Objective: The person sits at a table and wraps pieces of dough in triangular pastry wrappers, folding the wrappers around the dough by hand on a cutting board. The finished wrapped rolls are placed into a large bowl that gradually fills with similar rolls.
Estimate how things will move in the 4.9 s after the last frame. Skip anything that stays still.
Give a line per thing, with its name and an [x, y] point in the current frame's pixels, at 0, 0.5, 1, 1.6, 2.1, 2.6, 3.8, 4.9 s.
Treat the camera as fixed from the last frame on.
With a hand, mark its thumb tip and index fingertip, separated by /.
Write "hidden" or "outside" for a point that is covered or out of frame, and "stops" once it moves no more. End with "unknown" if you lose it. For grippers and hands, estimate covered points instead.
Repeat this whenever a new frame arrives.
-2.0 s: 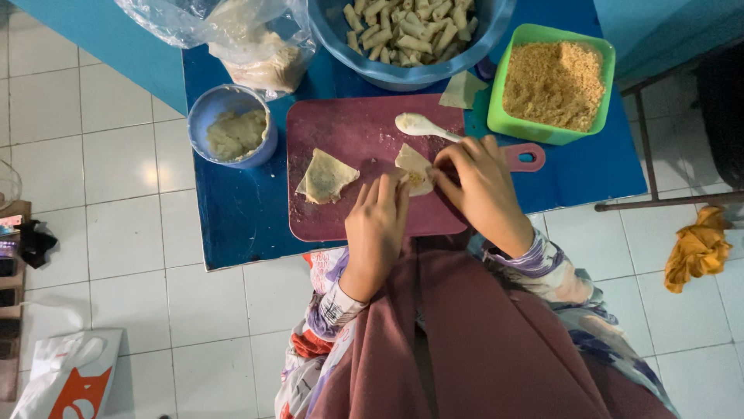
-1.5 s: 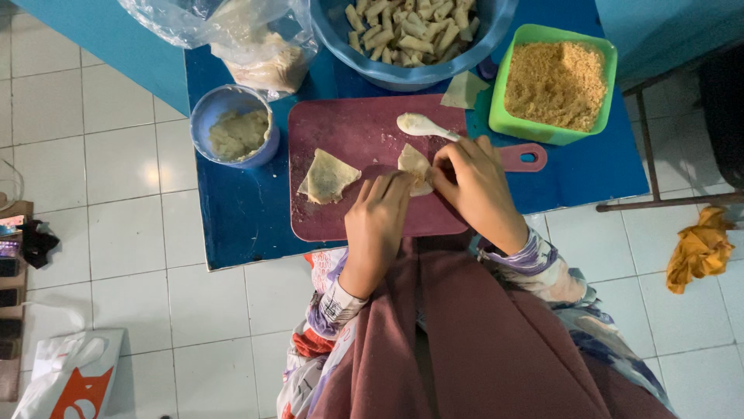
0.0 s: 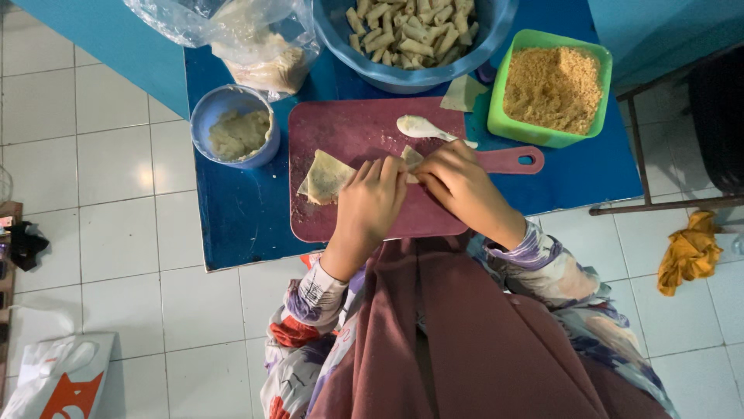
triangular pastry wrapper: [325, 176] [325, 176] [325, 176] [325, 176] [325, 176] [325, 176] [371, 164] [450, 133]
left hand: [403, 172]/[397, 172] [398, 186]/[405, 173] [398, 172]/[397, 169] [395, 178]/[394, 170] [394, 178]/[398, 165] [394, 177]/[397, 161] [379, 172]/[363, 151] [320, 159]/[319, 137]
right hand: [421, 179]/[418, 170] [421, 188]/[415, 175] [419, 179]/[416, 164] [415, 177]/[416, 162] [424, 173]/[418, 156] [417, 172]/[420, 160] [393, 176]/[379, 163] [475, 117]/[461, 114]

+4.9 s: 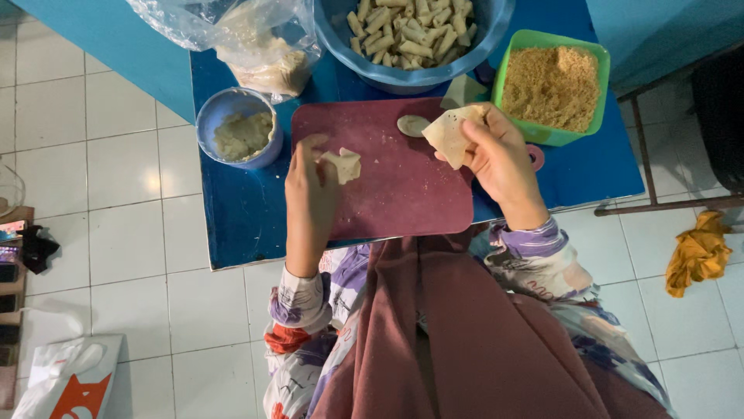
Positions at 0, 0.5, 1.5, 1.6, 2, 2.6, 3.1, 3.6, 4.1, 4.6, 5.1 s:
triangular pastry wrapper: [451, 134] [410, 173] [408, 171] [407, 171] [404, 171] [412, 171] stops
white plastic spoon: [416, 126] [416, 126] [417, 135] [417, 135] [414, 136] [417, 141] [417, 144] [422, 124] [419, 140] stops
left hand: [323, 160]/[322, 139] [351, 181]/[349, 157] [400, 172]/[389, 162] [398, 175]/[384, 156] [392, 168]/[373, 145] [392, 182]/[396, 169] [390, 206]/[395, 173] [394, 204]/[396, 173] stops
right hand: [476, 118]/[463, 115] [430, 156]/[428, 140] [424, 157]/[430, 153] [424, 158]/[430, 154] [423, 158]/[427, 154] [435, 157]/[431, 146] [435, 161]/[410, 146] [440, 142]/[417, 125] [442, 144]/[439, 131] [430, 146]/[436, 134] [430, 147]/[434, 136]

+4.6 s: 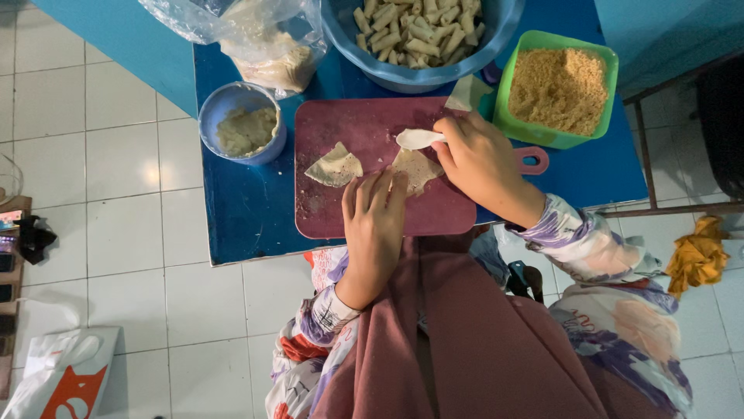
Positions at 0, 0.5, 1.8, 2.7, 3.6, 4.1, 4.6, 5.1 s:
white plastic spoon: [422, 139] [419, 141] [438, 120] stops
left hand: [396, 201]/[399, 172] [397, 200]/[399, 172] [397, 196]/[397, 173] [389, 187]/[377, 188] [399, 179]/[390, 177] [406, 183]/[403, 178] [410, 196]/[400, 183] [400, 173]/[395, 172]
right hand: [433, 145]/[439, 133] [433, 146]/[437, 135] [520, 102]/[532, 100] [456, 130]/[458, 131] [433, 167]/[435, 156] [425, 174]/[430, 160] [422, 194]/[415, 181] [416, 180]/[414, 170]

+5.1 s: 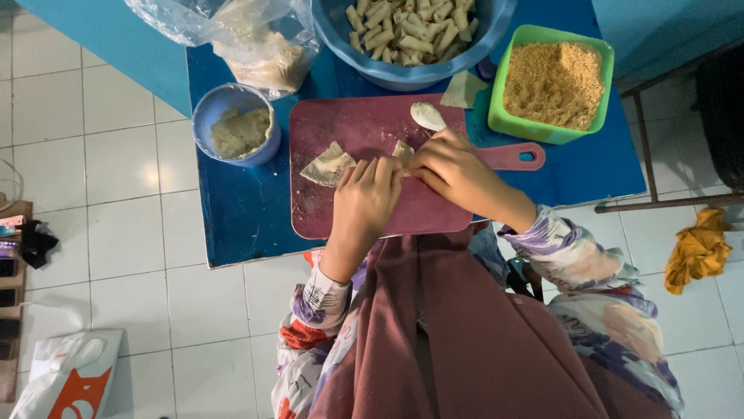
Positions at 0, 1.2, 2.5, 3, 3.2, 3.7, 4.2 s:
triangular pastry wrapper: [403, 161] [407, 161] [398, 151] [403, 140] hidden hidden hidden
triangular pastry wrapper: [328, 166] [328, 166] hidden [336, 161] [356, 161] [411, 167] [410, 169]
left hand: [398, 171]/[392, 170] [402, 171]/[401, 159] [351, 173]/[347, 139] [323, 167]/[310, 161] [348, 162]/[336, 153] [399, 176]/[398, 153] [388, 195]/[400, 165]
right hand: [414, 178]/[412, 168] [420, 172]/[418, 162] [416, 164]/[406, 140] [428, 152]/[411, 147] [419, 114]/[404, 73] [424, 155]/[423, 124] [438, 140]/[446, 112]

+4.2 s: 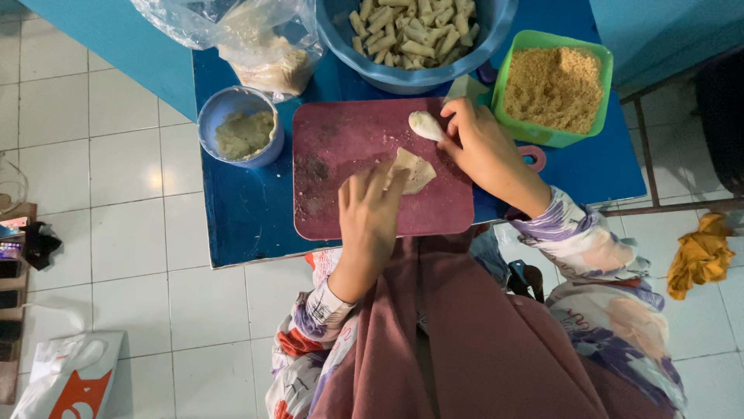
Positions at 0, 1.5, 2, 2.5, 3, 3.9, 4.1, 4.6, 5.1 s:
white plastic spoon: [430, 128] [396, 132] [394, 132] [411, 151] [411, 155] [431, 131] stops
left hand: [389, 198]/[402, 168] [404, 210]/[419, 174] [406, 206]/[420, 174] [408, 203]/[420, 176] [403, 212]/[418, 178] [402, 213]/[417, 177] [402, 217]/[421, 178] [388, 190]/[381, 178] [397, 189]/[383, 187]
right hand: [439, 144]/[448, 116] [416, 155]/[411, 140] [417, 156]/[407, 143] [438, 159]/[417, 156] [434, 165]/[420, 158] [458, 148]/[460, 145] [528, 83]/[539, 61] [528, 81]/[533, 89] [419, 168]/[418, 162]

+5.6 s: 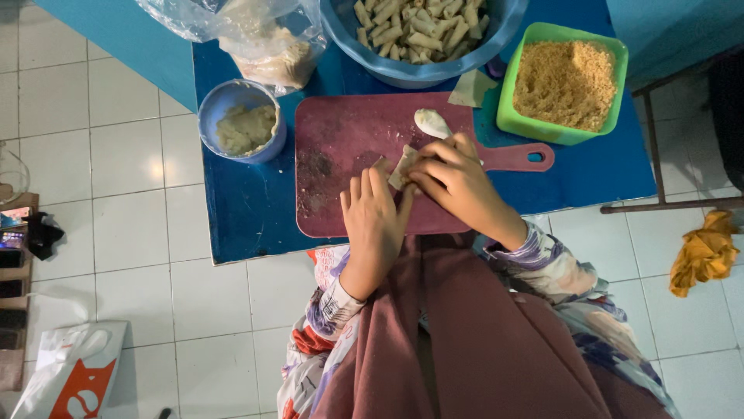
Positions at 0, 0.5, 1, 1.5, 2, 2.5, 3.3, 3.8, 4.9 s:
triangular pastry wrapper: [405, 169] [414, 170] [418, 169] [413, 170] [412, 165] [410, 162] [410, 158] [412, 159] [402, 151]
left hand: [410, 188]/[387, 162] [410, 190]/[396, 184] [414, 189]/[413, 177] [414, 191]/[407, 183] [403, 174]/[399, 174] [403, 168]/[401, 165] [405, 169]/[402, 166] [402, 176]/[401, 140] [373, 174]/[370, 141]
right hand: [413, 180]/[409, 169] [426, 179]/[421, 166] [434, 172]/[443, 163] [430, 186]/[423, 173] [420, 189]/[420, 174] [421, 172]/[417, 158] [421, 170]/[420, 159] [421, 173]/[419, 158] [417, 163]/[416, 151]

